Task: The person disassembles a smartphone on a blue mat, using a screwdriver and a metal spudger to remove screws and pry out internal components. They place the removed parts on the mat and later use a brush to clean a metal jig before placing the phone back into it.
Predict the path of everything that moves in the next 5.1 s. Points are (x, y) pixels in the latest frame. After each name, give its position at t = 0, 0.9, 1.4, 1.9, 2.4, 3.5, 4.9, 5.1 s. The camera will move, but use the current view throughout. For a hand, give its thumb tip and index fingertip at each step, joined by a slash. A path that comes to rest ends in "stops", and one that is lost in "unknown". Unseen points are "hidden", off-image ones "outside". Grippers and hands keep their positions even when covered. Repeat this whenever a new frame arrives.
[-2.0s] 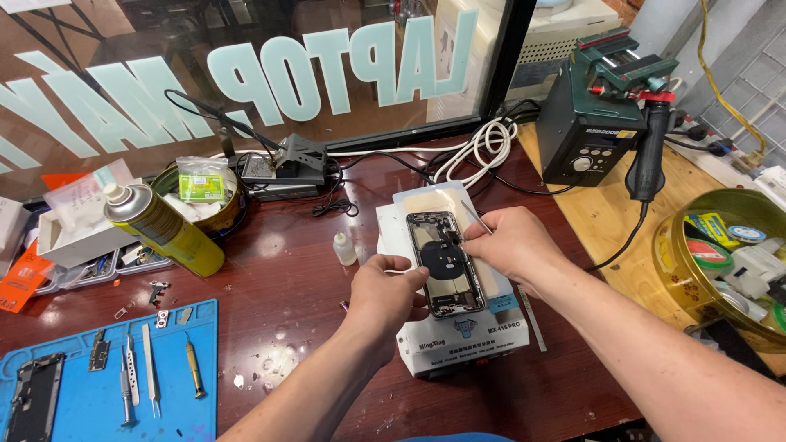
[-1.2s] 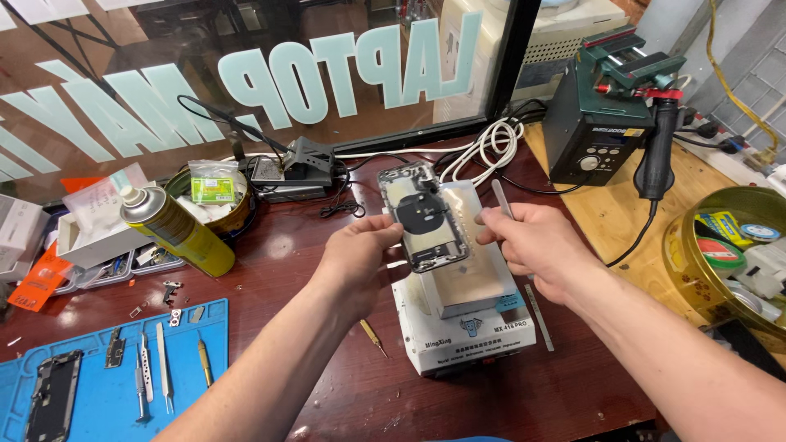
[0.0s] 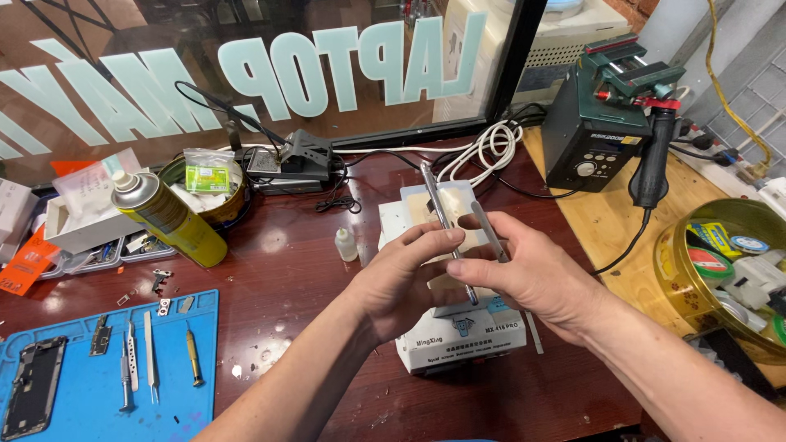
white smartphone body: (448, 231) (449, 224) (454, 232) (467, 212) (467, 212) hidden hidden hidden
flat metal spudger: (488, 231) (454, 225) (472, 220) (412, 245) (318, 290) (50, 388) outside outside
small clear dropper bottle: (346, 244) (346, 244) (351, 237) (319, 287) (84, 387) outside outside outside
gold screwdriver with purple cap: (362, 304) (362, 304) (362, 304) (362, 304) (303, 305) (24, 388) outside outside
blue silicone repair mat: (111, 371) (111, 371) (111, 371) (111, 371) (111, 371) (111, 371) outside outside
left hand: (455, 232)/(469, 226) (434, 274)/(429, 272) (360, 248)/(326, 225) (328, 287)/(304, 282) (116, 379)/(84, 381) (53, 416)/(38, 402) outside outside
right hand: (457, 269)/(455, 237) (435, 267)/(476, 228) (452, 250)/(484, 222) (433, 260)/(423, 271) (337, 304)/(350, 295) (101, 384)/(114, 366) (198, 337)/(201, 335) (191, 335)/(196, 333)

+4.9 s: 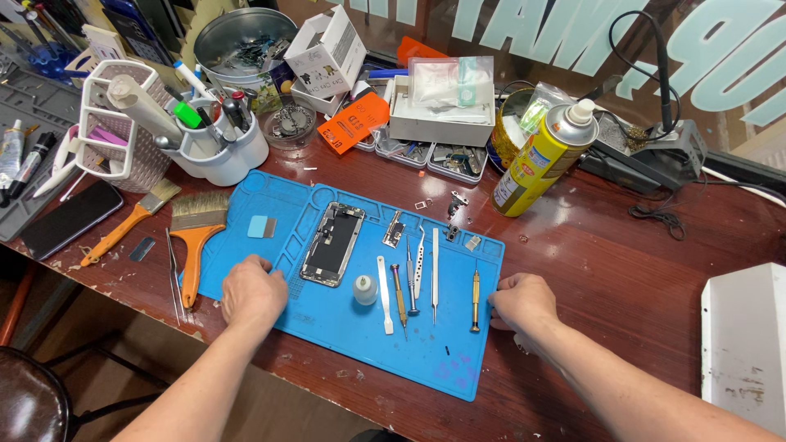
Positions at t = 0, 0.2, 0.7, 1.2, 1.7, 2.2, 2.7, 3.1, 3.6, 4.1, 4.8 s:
gold screwdriver with dark cap: (475, 298) (475, 298) (475, 298) (475, 298) (475, 298) (475, 298) (475, 298) (475, 298) (475, 298) (455, 316) (466, 232)
blue silicone repair mat: (378, 292) (374, 289) (348, 272) (330, 270) stops
small black flex cable part: (457, 204) (457, 204) (457, 204) (457, 204) (457, 204) (458, 206) (462, 200) (377, 174) (367, 185) stops
left hand: (279, 273)/(264, 264) (270, 273)/(262, 262) (245, 266)/(242, 251) (227, 265)/(225, 254) (359, 210)/(355, 210) (465, 226)/(448, 223) (456, 207)/(450, 206) (366, 175)/(365, 175) (356, 193)/(353, 188) (431, 244)/(429, 248) (393, 291)/(394, 292)
right hand: (493, 297)/(492, 296) (488, 292)/(489, 292) (460, 281)/(458, 279) (436, 277)/(437, 277) (537, 253)/(540, 257) (491, 234)/(496, 227) (479, 221)/(483, 221) (425, 198)/(428, 198) (461, 227)/(462, 222) (477, 325)/(475, 313) (478, 252)/(475, 257)

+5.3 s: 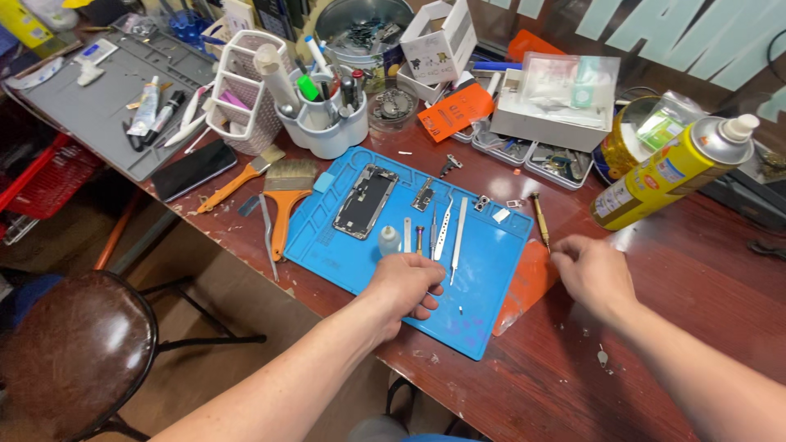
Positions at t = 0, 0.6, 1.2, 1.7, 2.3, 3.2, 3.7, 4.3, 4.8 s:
gold screwdriver with dark cap: (540, 220) (543, 212) (530, 194) (527, 209) stops
thin flat metal strip: hidden hidden hidden hidden hidden outside outside outside (749, 401)
left hand: (443, 274)/(444, 276) (461, 268)/(461, 274) (436, 282)/(436, 287) (515, 292)/(515, 288) (772, 409)/(762, 413) outside outside (657, 330)/(647, 328) (497, 268)/(483, 259)
right hand: (556, 257)/(558, 249) (551, 297)/(555, 291) (530, 205)/(527, 200) (596, 317)/(584, 312) outside outside outside outside (712, 392)/(695, 369)

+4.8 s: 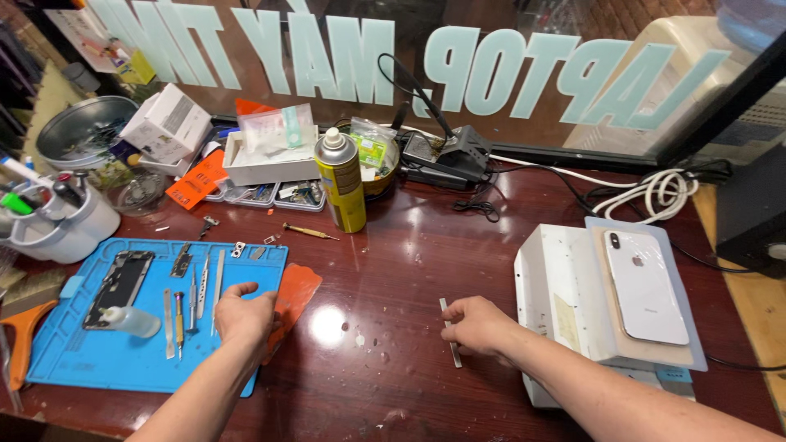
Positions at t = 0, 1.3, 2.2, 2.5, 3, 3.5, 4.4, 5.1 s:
white smartphone body: (645, 286) (645, 286) (645, 286) (645, 286) (655, 279) (638, 274) (506, 280) (372, 328)
thin flat metal strip: (450, 331) (474, 342) stops
green metal clamp jig: hidden outside outside (754, 305) outside outside (660, 297) outside
left hand: (271, 297)/(260, 293) (660, 285)/(653, 286) (750, 254)/(754, 255) (688, 299)/(689, 301) (710, 317)/(636, 250) (698, 287)/(609, 211) (549, 309)/(468, 213) (398, 342)/(340, 298)
right hand: (442, 334)/(440, 320) outside outside outside outside outside (718, 297)/(707, 297) outside

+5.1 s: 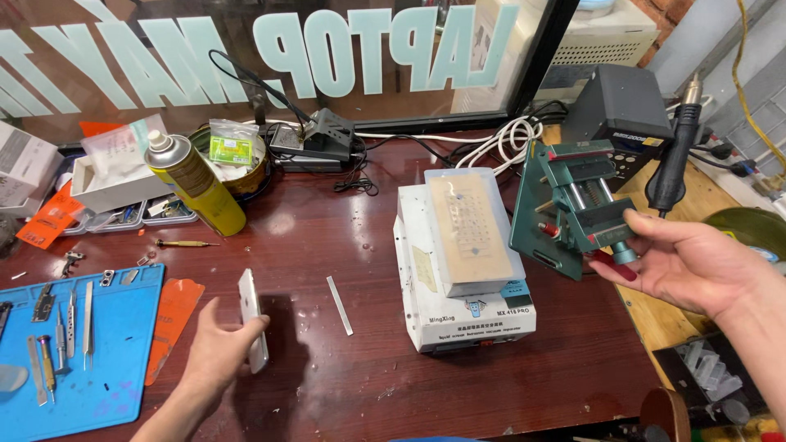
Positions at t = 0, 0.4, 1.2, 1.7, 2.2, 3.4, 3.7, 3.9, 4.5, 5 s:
white smartphone body: (253, 319) (246, 324) (228, 343) stops
green metal clamp jig: (574, 206) (564, 202) (569, 294) (558, 296) (567, 293) (480, 218) (478, 223) (474, 224) (475, 225) (481, 220)
translucent silicone sheet: (473, 230) (473, 230) (322, 208) (286, 201) (439, 121) hidden hidden hidden hidden hidden
left hand: (268, 325)/(208, 296) (283, 330)/(235, 299) (322, 199)/(307, 203) (267, 192)/(259, 191) (392, 98)/(409, 105) (435, 273)/(434, 265) (437, 279)/(437, 273) (443, 276)/(436, 272) (444, 268)/(435, 271) (451, 267)/(439, 270)
right hand: (632, 212)/(611, 216) (620, 210)/(599, 210) (595, 301)/(589, 305) (582, 301)/(578, 305) (594, 302)/(591, 306) (523, 209)/(519, 213) (516, 214)/(513, 218) (514, 214)/(508, 219) (556, 233)/(539, 250) (532, 332)/(509, 341)

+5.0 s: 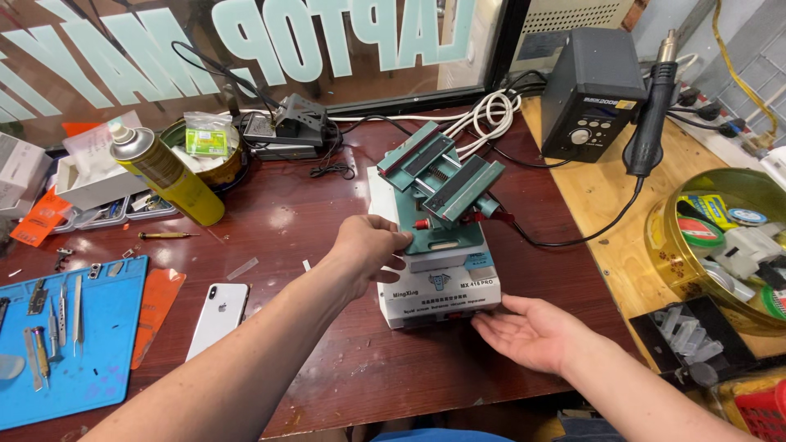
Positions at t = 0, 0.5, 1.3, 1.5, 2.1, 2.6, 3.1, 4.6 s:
green metal clamp jig: (440, 187) (439, 188) (426, 190) (423, 191) (417, 188) (414, 191) (414, 191) hidden
left hand: (412, 235)/(402, 240) (411, 237)/(403, 238) (406, 241)/(395, 245) (407, 241)/(395, 246) (259, 250)/(260, 268) (278, 172)/(325, 175) (252, 236)/(257, 234) outside
right hand: (504, 295)/(484, 307) (521, 265)/(516, 276) (477, 195)/(471, 214) (474, 196)/(474, 217) (475, 177)/(482, 188) (275, 174)/(285, 163) (253, 223)/(252, 227) outside

